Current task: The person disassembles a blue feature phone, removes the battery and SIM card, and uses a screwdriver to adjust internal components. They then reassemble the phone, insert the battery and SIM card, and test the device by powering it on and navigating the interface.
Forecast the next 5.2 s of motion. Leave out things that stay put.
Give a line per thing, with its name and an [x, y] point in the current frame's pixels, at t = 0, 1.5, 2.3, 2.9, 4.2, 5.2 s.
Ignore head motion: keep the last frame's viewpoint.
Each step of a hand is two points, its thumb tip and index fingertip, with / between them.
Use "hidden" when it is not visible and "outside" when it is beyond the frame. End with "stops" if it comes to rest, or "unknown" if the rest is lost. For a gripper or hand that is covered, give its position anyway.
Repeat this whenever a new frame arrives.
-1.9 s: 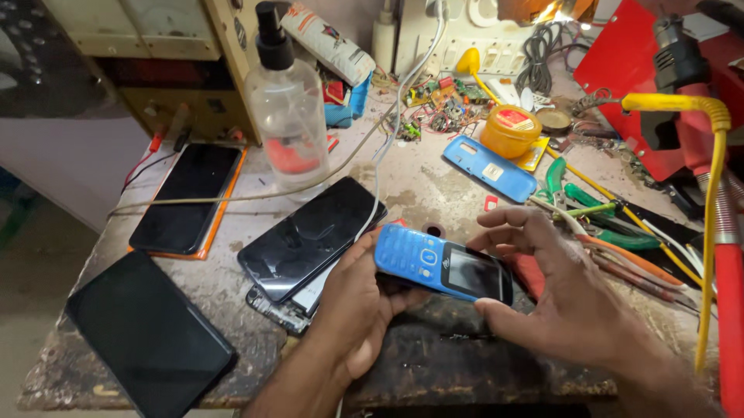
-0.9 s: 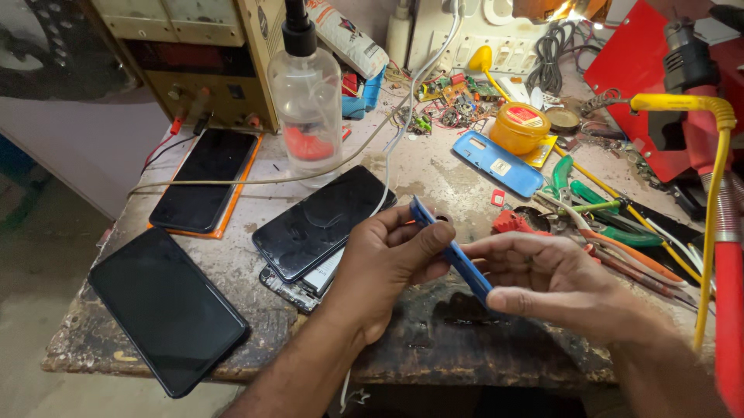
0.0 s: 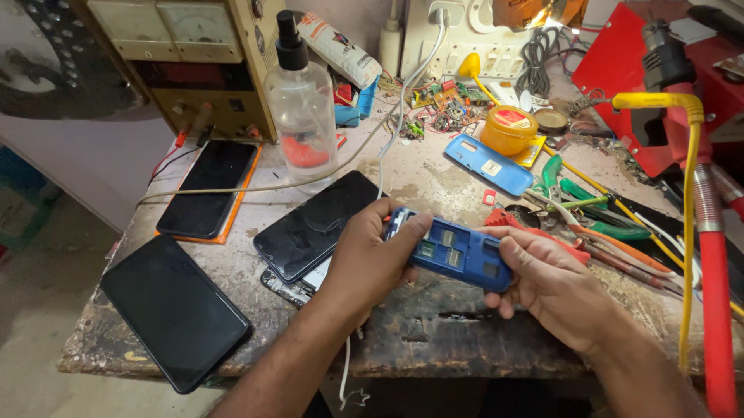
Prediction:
blue feature phone body: [451, 250] [498, 298] [508, 300] [495, 313] [490, 351] [445, 320]
left hand: [431, 217]/[428, 225] [496, 316]/[502, 277] [501, 331]/[493, 270] [486, 341]/[481, 296] [472, 375]/[476, 334] [446, 341]/[450, 300]
right hand: [509, 240]/[471, 238] [515, 313]/[526, 275] [537, 309]/[546, 276] [515, 315]/[517, 284] [504, 368]/[522, 326] [473, 318]/[479, 299]

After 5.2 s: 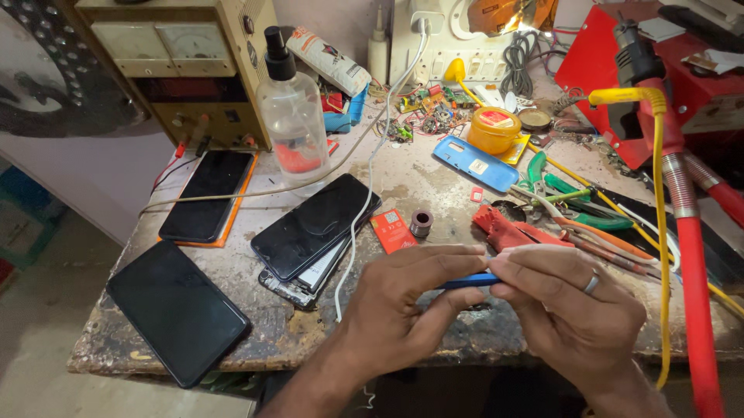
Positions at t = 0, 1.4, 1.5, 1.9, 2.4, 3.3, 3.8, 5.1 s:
blue feature phone body: [471, 280] [433, 278] [422, 277] [415, 276] [411, 270] [425, 270] [419, 276] [446, 284]
red cloth: [509, 233] [509, 233] [509, 233] [509, 233] [523, 245] [601, 262] stops
round yellow lid: hidden hidden hidden hidden [504, 254] [537, 244] stops
white and orange toothbrush: [546, 207] [546, 207] [550, 199] [565, 172] [580, 206] stops
left hand: [474, 296]/[476, 262] [415, 268]/[410, 241] [413, 271]/[404, 245] [416, 303]/[394, 247] [405, 302]/[383, 243] [411, 302]/[408, 240] [417, 307]/[398, 242] [435, 315]/[421, 248]
right hand: [494, 279]/[500, 259] [506, 247]/[504, 227] [534, 218]/[544, 200] [545, 199]/[552, 182] [537, 273]/[530, 247] [462, 275]/[455, 247] [467, 205]/[481, 198] [531, 179]/[531, 174]

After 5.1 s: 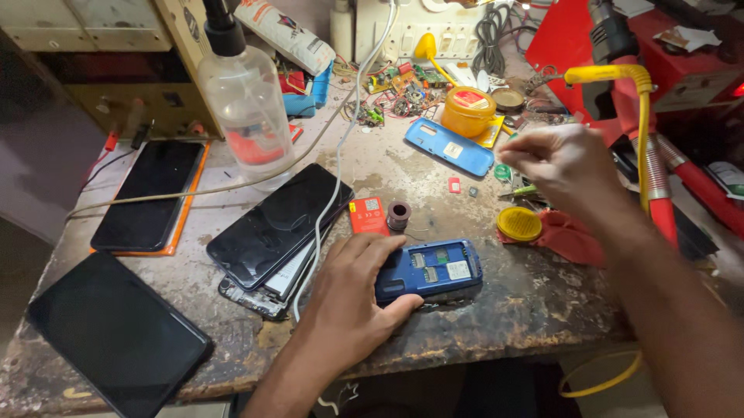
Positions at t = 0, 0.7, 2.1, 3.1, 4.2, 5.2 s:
blue feature phone body: [428, 271] [307, 253] [370, 229] [369, 234] [359, 268] [358, 209]
red phone battery: [369, 217] [369, 217] [368, 253] hidden [364, 297] [364, 213]
white charging cable: [319, 226] [319, 226] [319, 226] [320, 385] [396, 286] [407, 260]
left hand: [419, 303]/[402, 236] [239, 224]/[300, 199] [324, 189]/[382, 191] [392, 242]/[337, 171] [349, 239]/[399, 238] [325, 173]/[369, 187]
right hand: [504, 161]/[503, 156] [389, 207]/[385, 179] [375, 270]/[370, 227] [390, 377]/[390, 359] [413, 347]/[406, 313] [414, 276]/[416, 257]

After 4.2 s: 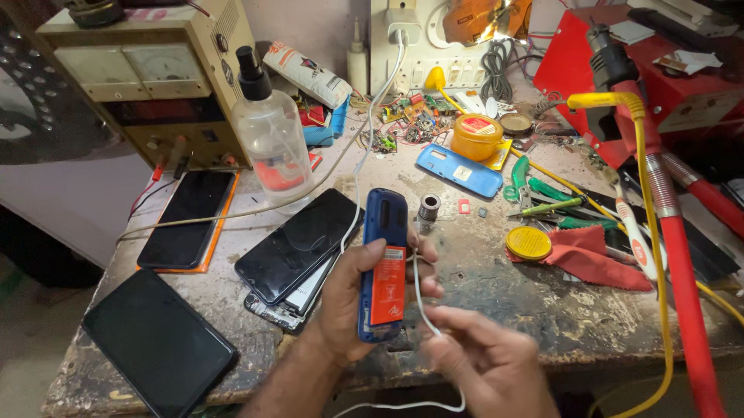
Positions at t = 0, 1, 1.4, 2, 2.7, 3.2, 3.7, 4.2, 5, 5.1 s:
blue feature phone body: [384, 265] [382, 217] [375, 217] [400, 212] [405, 221] [415, 227] [420, 232] stops
blue phone front cover with keypad: hidden hidden hidden hidden [405, 219] [416, 225] [420, 231] stops
red phone battery: [388, 284] [387, 218] [385, 224] hidden hidden hidden hidden hidden hidden hidden
white charging cable: [418, 290] [428, 264] [423, 269] [456, 337] [399, 333] [402, 342] [406, 353] [405, 345] stops
green screwdriver: [550, 208] [550, 208] [550, 208] [543, 204] [538, 201] [531, 182] [532, 162] [476, 150] [451, 158] [455, 158]
left hand: [374, 238]/[420, 238] [352, 183]/[392, 197] [354, 189]/[382, 194] [422, 198]/[407, 204] [435, 226]/[386, 195] [453, 229]/[396, 192] [457, 237]/[397, 198] [454, 234]/[393, 200] [456, 225]/[409, 192] [455, 228]/[404, 196]
right hand: [436, 345]/[428, 314] [435, 277]/[437, 260] [429, 282]/[426, 268] [431, 281]/[424, 276] [549, 207]/[550, 198] [541, 190]/[547, 177] [536, 139]/[514, 155] [467, 166]/[469, 162] [454, 169]/[460, 165] [453, 172]/[456, 164]

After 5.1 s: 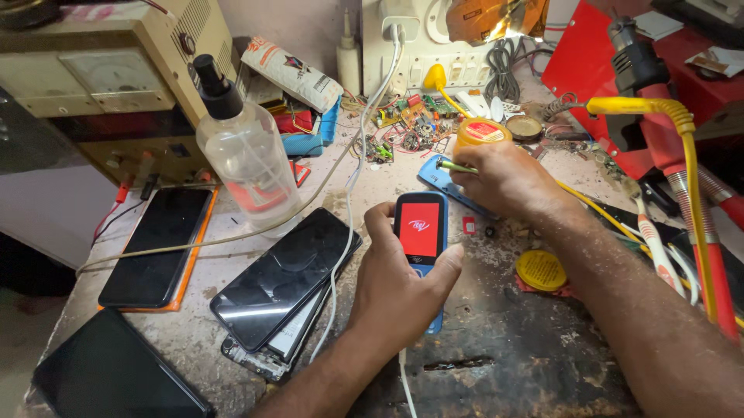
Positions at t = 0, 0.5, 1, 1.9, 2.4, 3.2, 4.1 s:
blue feature phone body: [420, 260] [418, 265] [422, 266] [425, 268] [427, 268] [433, 274] [435, 288]
white charging cable: [405, 379] [402, 376] [405, 379] [410, 385] [411, 385] [435, 388] [452, 391]
green screwdriver: [457, 167] [449, 167] [464, 146] [492, 149] [495, 147] [497, 158] [486, 208]
left hand: [458, 252]/[400, 214] [461, 264]/[391, 222] [466, 262]/[394, 223] [470, 266]/[396, 220] [472, 267]/[398, 222] [447, 250]/[435, 227] [451, 256]/[455, 218]
right hand: [454, 180]/[457, 171] [441, 177]/[447, 167] [459, 152]/[469, 159] [480, 164]/[476, 165] [484, 162]/[481, 164] [482, 175]/[478, 175] [475, 223]/[466, 210]

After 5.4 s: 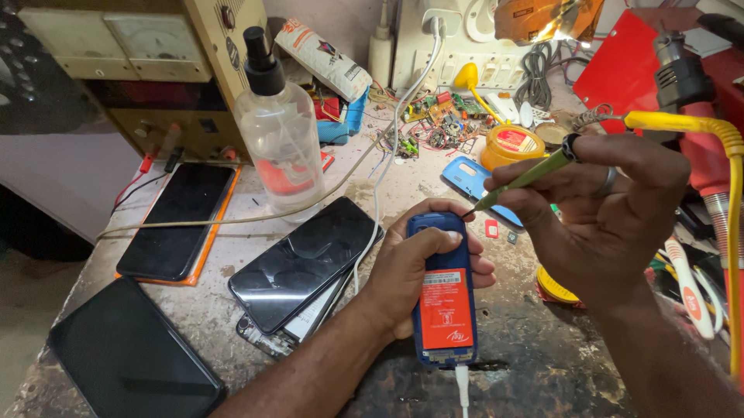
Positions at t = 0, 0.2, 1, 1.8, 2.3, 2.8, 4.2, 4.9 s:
blue feature phone body: [443, 289] [441, 289] [436, 294] [439, 297] [440, 301] [444, 302] [461, 303] [458, 300]
red phone battery: [445, 309] [444, 308] [438, 310] [441, 310] [443, 314] [446, 319] [462, 319] [460, 317]
white charging cable: [463, 390] [462, 389] [457, 396] [463, 394] [465, 400] [455, 405] [452, 401] [451, 396]
green screwdriver: [523, 179] [516, 184] [499, 192] [489, 185] [483, 189] [511, 181] [477, 211] [476, 208]
left hand: [451, 240]/[462, 216] [450, 239]/[461, 215] [442, 246]/[456, 230] [446, 245]/[459, 231] [449, 248]/[461, 233] [453, 252]/[456, 238] [479, 257]/[489, 255] [478, 254]/[486, 238]
right hand: [511, 194]/[592, 149] [498, 204]/[574, 156] [480, 199]/[542, 157] [483, 206]/[518, 156] [470, 220]/[507, 161] [498, 199]/[497, 192] [468, 235]/[459, 239] [478, 231]/[462, 223]

